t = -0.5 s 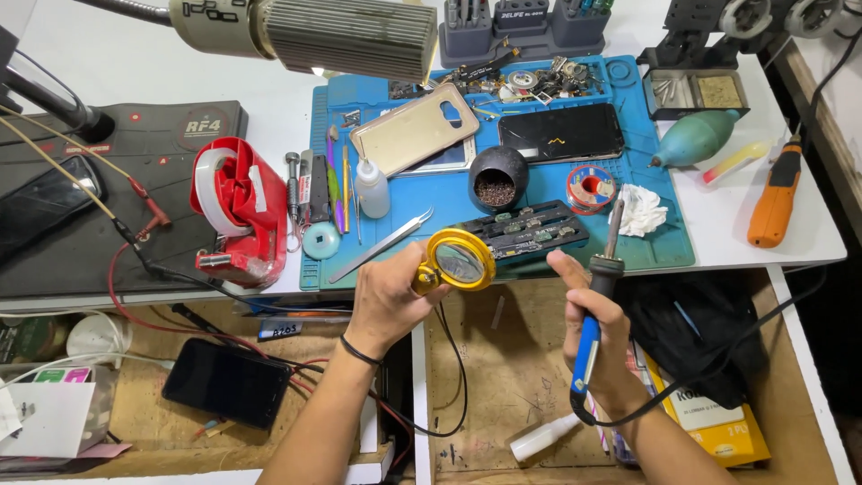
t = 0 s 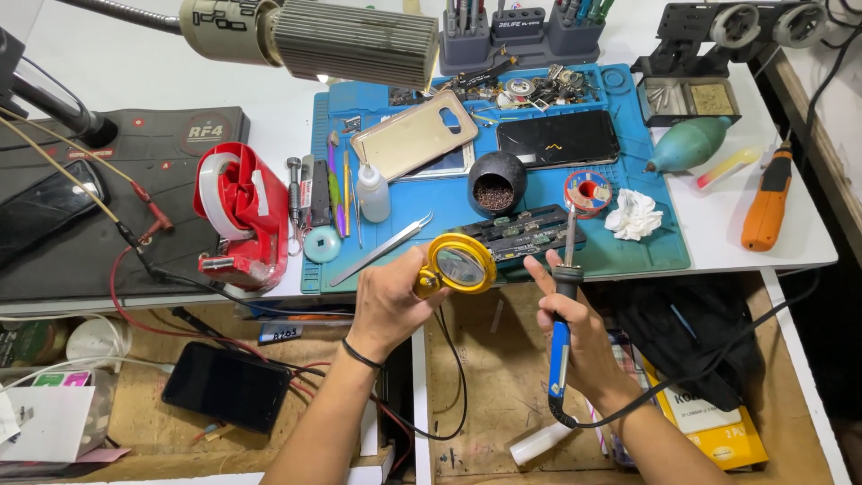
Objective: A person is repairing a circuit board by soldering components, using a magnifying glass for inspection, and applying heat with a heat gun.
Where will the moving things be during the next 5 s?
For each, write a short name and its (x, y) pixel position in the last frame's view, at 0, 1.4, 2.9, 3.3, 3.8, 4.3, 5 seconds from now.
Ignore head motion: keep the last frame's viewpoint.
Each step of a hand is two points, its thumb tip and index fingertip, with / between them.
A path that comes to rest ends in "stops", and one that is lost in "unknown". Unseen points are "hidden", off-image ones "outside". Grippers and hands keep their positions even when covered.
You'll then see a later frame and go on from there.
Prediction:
yellow magnifying glass: (455, 265) (488, 279) stops
left hand: (458, 280)/(434, 274) (459, 294)/(457, 284) stops

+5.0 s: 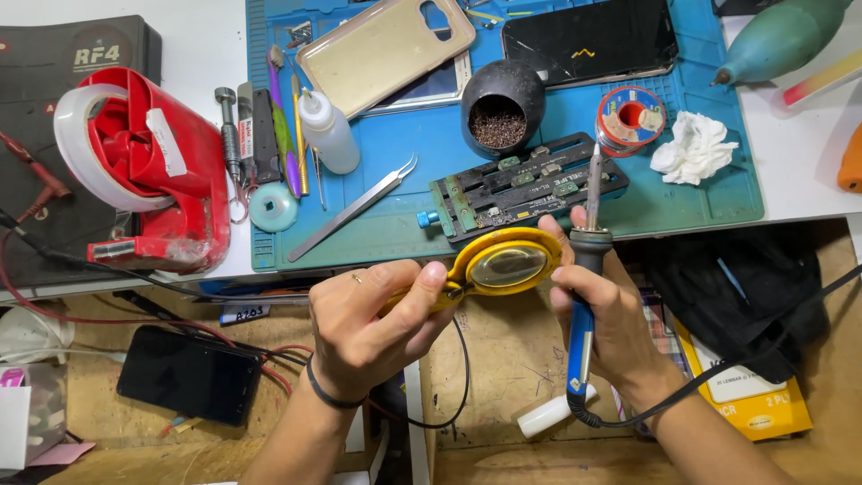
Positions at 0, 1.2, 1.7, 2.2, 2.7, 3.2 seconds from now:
yellow magnifying glass: (496, 265) (473, 346) (474, 346) (377, 229) (427, 201) (421, 205)
blue-handled soldering iron: (587, 271) (588, 282) (653, 303) (728, 349) (682, 344) (666, 353)
black PCB holder with circuit board: (527, 190) (535, 198) (532, 208) (535, 223) stops
left hand: (451, 288)/(449, 270) (475, 258)/(441, 274) (474, 264)/(444, 271) (400, 276)/(343, 238) (425, 254)/(384, 231) (420, 249)/(378, 216)
right hand: (552, 294)/(553, 274) (555, 297)/(550, 283) (609, 334)/(622, 269) (716, 327)/(714, 290) (653, 328)/(648, 317) (646, 328)/(641, 314)

